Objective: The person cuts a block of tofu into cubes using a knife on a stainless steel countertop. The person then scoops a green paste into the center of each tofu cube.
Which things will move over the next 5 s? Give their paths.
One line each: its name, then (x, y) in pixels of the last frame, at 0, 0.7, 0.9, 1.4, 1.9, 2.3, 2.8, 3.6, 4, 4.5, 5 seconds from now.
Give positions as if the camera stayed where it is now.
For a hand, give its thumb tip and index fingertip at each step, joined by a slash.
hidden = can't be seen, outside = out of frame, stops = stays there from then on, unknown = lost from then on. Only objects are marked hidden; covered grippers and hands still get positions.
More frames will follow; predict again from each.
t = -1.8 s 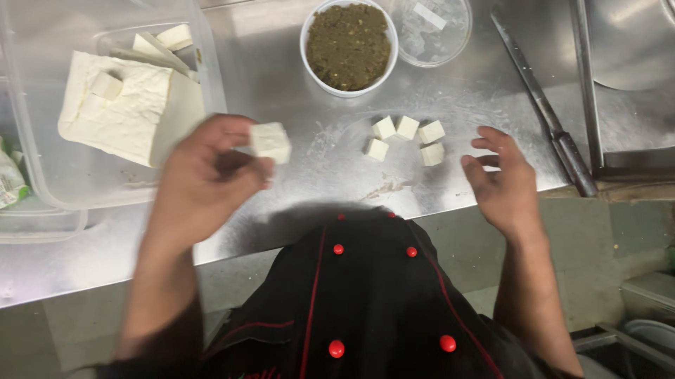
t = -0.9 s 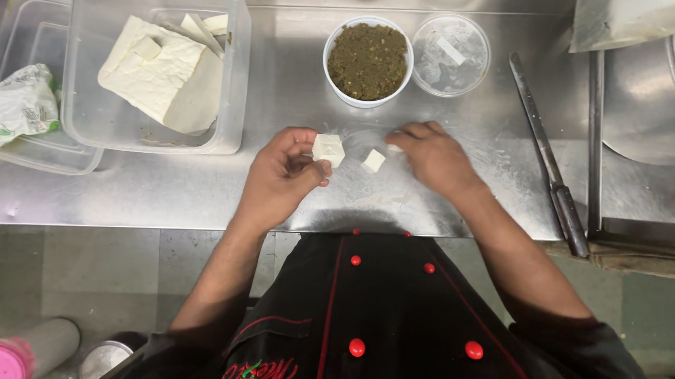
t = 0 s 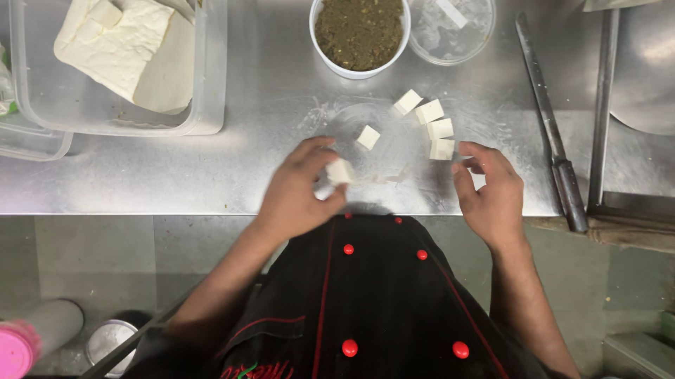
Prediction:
clear plastic tub of tofu: (118, 61) (118, 61) (118, 61) (118, 61) (118, 61) (118, 61) (121, 34) (106, 19) (96, 4) (78, 16) (105, 43)
white tofu cube: (339, 172) (377, 150) stops
white tofu cube: (368, 137) (368, 137) (368, 137) (368, 137) (327, 135) (340, 121) stops
white tofu cube: (104, 15) (104, 15) (104, 15) (104, 15) (104, 15) (104, 15) (104, 15) (265, 12) (306, 89) (312, 109) (312, 109)
left hand: (340, 187)/(334, 156) (357, 154)/(345, 120) (338, 139)/(320, 106) (327, 135)/(322, 106) (338, 149)/(337, 125) (251, 125)/(241, 94) (139, 163)/(100, 156) (131, 171)/(91, 152) (141, 149)/(107, 125) (210, 129)/(199, 112) (210, 82)/(193, 55)
right hand: (455, 166)/(463, 145) (505, 313)/(510, 337) outside (494, 369)/(477, 360) (447, 225)/(439, 230) (353, 135)/(356, 133) outside (250, 14)/outside (294, 89)/(292, 67) (421, 49)/(421, 28) (418, 118)/(431, 90)

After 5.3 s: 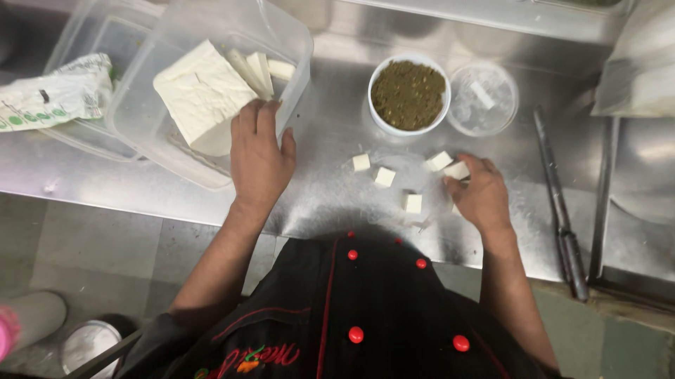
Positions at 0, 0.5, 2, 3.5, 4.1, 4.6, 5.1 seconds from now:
long knife with wooden handle: (559, 205) (559, 205) (544, 270) (489, 255) (550, 219) (555, 155) (555, 155)
white tofu cube: (361, 162) (361, 162) (361, 162) (361, 162) (361, 162) (361, 162) (343, 151)
white tofu piece: (259, 72) hidden (509, 195) (523, 196) (543, 199) (520, 210) (398, 138)
white tofu cube: hidden hidden hidden (496, 190) (486, 177) (417, 180) (430, 166)
left hand: (288, 132)/(277, 100) (280, 54)/(257, 51) (484, 199)/(510, 169) (493, 199)/(507, 183) (487, 172)/(497, 160) (425, 191)/(425, 169) (337, 159)/(344, 140)
right hand: (447, 179)/(460, 155) (441, 176)/(455, 155) (507, 306)/(518, 296) (469, 299)/(481, 311) (540, 252)/(590, 235) (512, 206)/(514, 194) (417, 124)/(403, 121)

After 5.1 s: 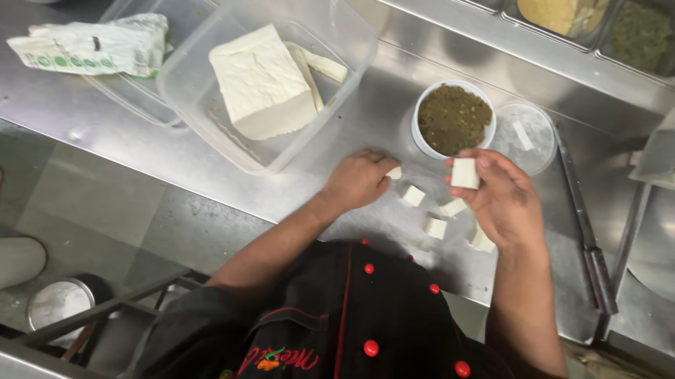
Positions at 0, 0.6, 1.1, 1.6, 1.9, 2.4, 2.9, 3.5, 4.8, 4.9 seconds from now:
long knife with wooden handle: (583, 221) (583, 221) (583, 221) (583, 221) (583, 221) (618, 227) (602, 290) (566, 309) (556, 313) (579, 321)
white tofu cube: (393, 172) (396, 199) (395, 204) (341, 102) (304, 34) stops
white tofu piece: (465, 173) (410, 112) (373, 109) (411, 204) (432, 229) (503, 243) (543, 246) (539, 242) (534, 240) (532, 240)
left hand: (385, 178)/(396, 161) (383, 185)/(384, 177) (386, 210)/(402, 197) (335, 115)/(330, 80) (440, 236)/(445, 216) (508, 264)/(519, 239) (536, 256)/(561, 238) (529, 249)/(549, 236) (533, 248)/(554, 235) (550, 248)/(568, 225)
right hand: (483, 162)/(468, 156) (405, 114)/(407, 91) (379, 121)/(379, 93) (412, 205)/(416, 189) (438, 250)/(456, 217) (591, 271)/(633, 258) (581, 318)/(580, 311) (515, 354)/(535, 347) (503, 346)/(503, 336) (518, 357)/(512, 339)

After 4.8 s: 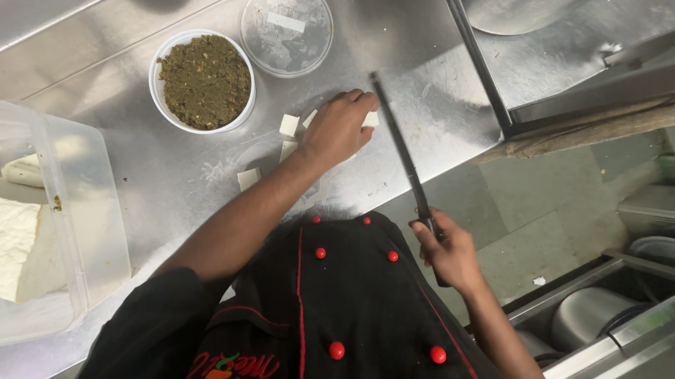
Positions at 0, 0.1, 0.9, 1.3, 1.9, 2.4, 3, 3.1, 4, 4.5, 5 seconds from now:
long knife with wooden handle: (411, 179) (422, 177) (343, 195) (363, 147) (282, 117) stops
white tofu cube: (249, 179) (249, 179) (249, 179) (249, 179) (249, 179) (249, 179) (249, 179) (249, 179) (230, 152) (214, 157) (218, 156)
white tofu cube: (289, 125) (289, 125) (289, 125) (289, 125) (289, 125) (274, 128) (276, 122) (276, 122) hidden hidden hidden
thin tofu slice: hidden hidden (300, 110) (124, 155) outside stops
pinch of green paste: hidden hidden hidden hidden hidden hidden hidden hidden (228, 149) (213, 158) (224, 154)
left hand: (372, 128)/(374, 103) (374, 122)/(369, 88) (265, 84)/(300, 91) (113, 135)/(128, 121) (298, 323)/(301, 284) (270, 248)/(266, 230) (215, 214)/(209, 212) (220, 196)/(212, 185) (230, 163)/(222, 144) (226, 167)/(214, 147) (223, 170)/(213, 144)
right hand: (417, 227)/(418, 213) (427, 229)/(421, 214) (401, 233)/(385, 220) (423, 182)/(424, 170) (336, 122)/(346, 84) (285, 137)/(278, 105) (232, 98)/(226, 81) (233, 96)/(230, 84) (229, 140)/(225, 137) (220, 157)/(214, 145) (237, 153)/(227, 141)

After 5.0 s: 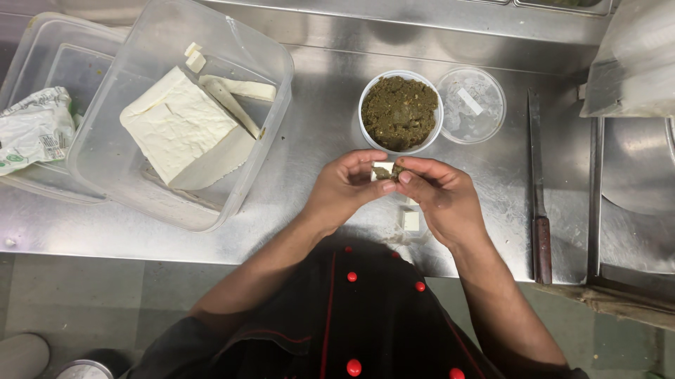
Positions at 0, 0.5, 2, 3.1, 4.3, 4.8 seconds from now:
white tofu cube: (383, 171) (385, 174) (379, 169) (374, 175) (357, 169) (362, 161)
pinch of green paste: (392, 173) (394, 174) (385, 169) (383, 174) (356, 172) (360, 168)
left hand: (385, 184)/(385, 160) (382, 175)/(388, 161) (384, 180)/(388, 157) (380, 183)/(387, 164) (354, 161)/(366, 151) (367, 176)/(362, 141)
right hand: (406, 179)/(401, 164) (408, 180)/(403, 166) (395, 177)/(394, 169) (390, 179)/(392, 173) (404, 127)/(411, 103) (433, 96)/(432, 87)

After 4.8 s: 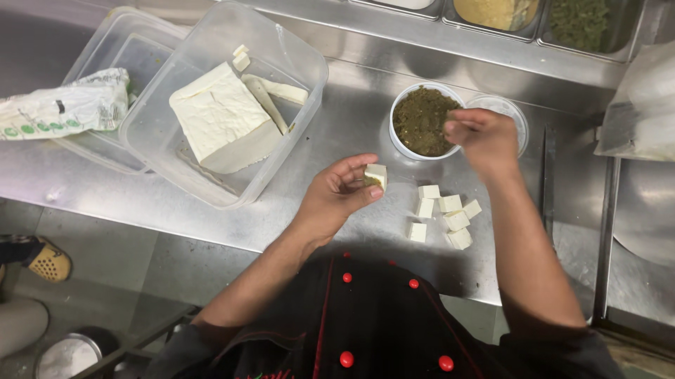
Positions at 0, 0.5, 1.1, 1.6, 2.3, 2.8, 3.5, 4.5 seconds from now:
white tofu cube: (376, 176) (377, 165) (400, 179) (407, 189) (397, 184) (402, 190) (402, 193) (416, 190)
pinch of green paste: (372, 183) (381, 171) (408, 189) (410, 196) (411, 193) (403, 188) (401, 194) (416, 190)
left hand: (378, 191)/(378, 158) (375, 179)/(379, 154) (405, 189)/(410, 172) (410, 204)/(409, 178) (405, 188)/(408, 178) (407, 210)/(416, 175) (400, 192)/(409, 178) (410, 192)/(421, 174)
right hand: (449, 125)/(449, 117) (392, 182)/(392, 166) (407, 200)/(413, 180) (425, 200)/(426, 185) (426, 201)/(421, 183) (414, 197)/(414, 186) (417, 198)/(413, 182) (437, 191)/(426, 180)

